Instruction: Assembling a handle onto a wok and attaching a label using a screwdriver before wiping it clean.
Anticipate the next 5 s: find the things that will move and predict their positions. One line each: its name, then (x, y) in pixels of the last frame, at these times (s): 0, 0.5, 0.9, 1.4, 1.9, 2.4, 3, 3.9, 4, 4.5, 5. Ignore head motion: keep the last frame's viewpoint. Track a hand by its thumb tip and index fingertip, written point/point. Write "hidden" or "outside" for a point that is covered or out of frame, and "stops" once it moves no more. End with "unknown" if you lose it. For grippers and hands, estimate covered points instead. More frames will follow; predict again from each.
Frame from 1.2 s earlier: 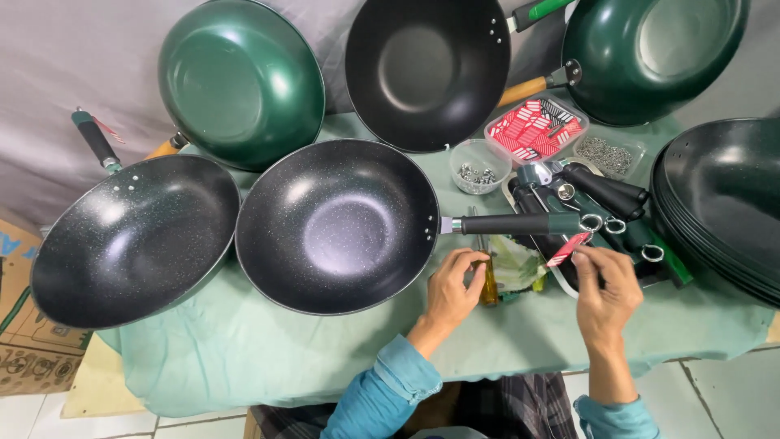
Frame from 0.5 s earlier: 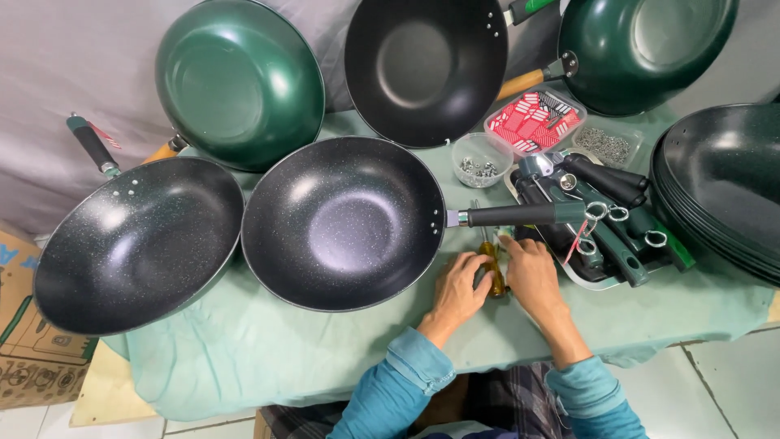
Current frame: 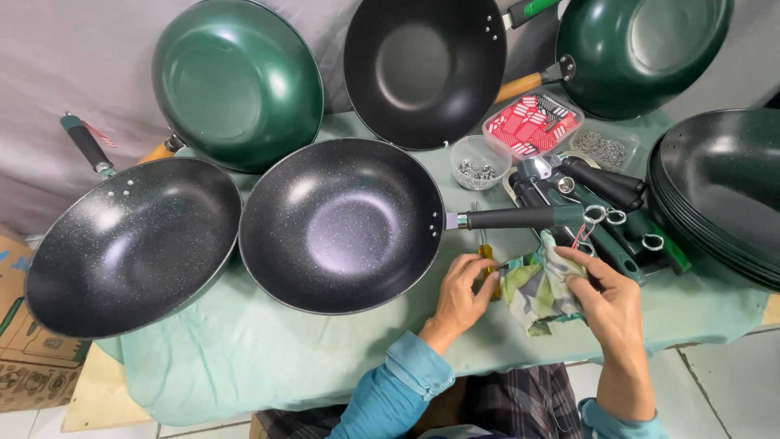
green patterned cloth: (539, 288) (543, 271) (544, 273) (496, 270) (523, 236) (456, 229) (479, 228) (475, 226) (504, 226) (474, 227) (465, 243)
left hand: (496, 275)/(496, 264) (500, 279)/(497, 257) (498, 291)/(505, 288) (488, 275)/(492, 262) (463, 254)/(471, 246) (463, 268)/(464, 229) (459, 274)/(462, 229) (458, 281)/(460, 233) (458, 282)/(460, 232) (455, 283)/(457, 235) (456, 283)/(461, 238)
right hand: (574, 283)/(558, 254) (587, 276)/(596, 248) (606, 292)/(620, 258) (499, 304)/(485, 290) (530, 247)/(528, 223) (450, 232)/(443, 208) (487, 231)/(473, 204) (493, 240)/(473, 213) (523, 238)/(506, 210) (494, 241)/(476, 216) (462, 238)/(457, 217)

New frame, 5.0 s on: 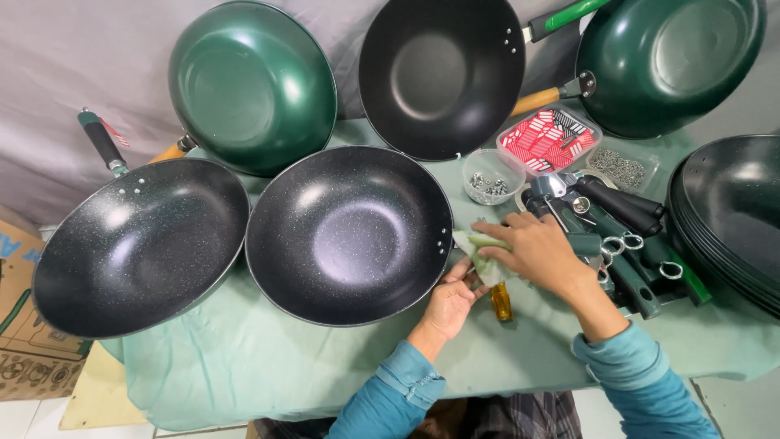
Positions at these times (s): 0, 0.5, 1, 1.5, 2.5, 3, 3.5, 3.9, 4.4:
green patterned cloth: (485, 255) (520, 255) (530, 257) (515, 254) (508, 243) (532, 252) (513, 251) (485, 259) (512, 256)
right hand: (481, 250)/(477, 228) (515, 249)/(510, 232) (525, 252)/(520, 232) (506, 248)/(508, 227) (540, 258)/(513, 255) (556, 258)/(531, 248) (521, 257)/(509, 234) (479, 248)/(480, 233) (509, 243)/(515, 236)

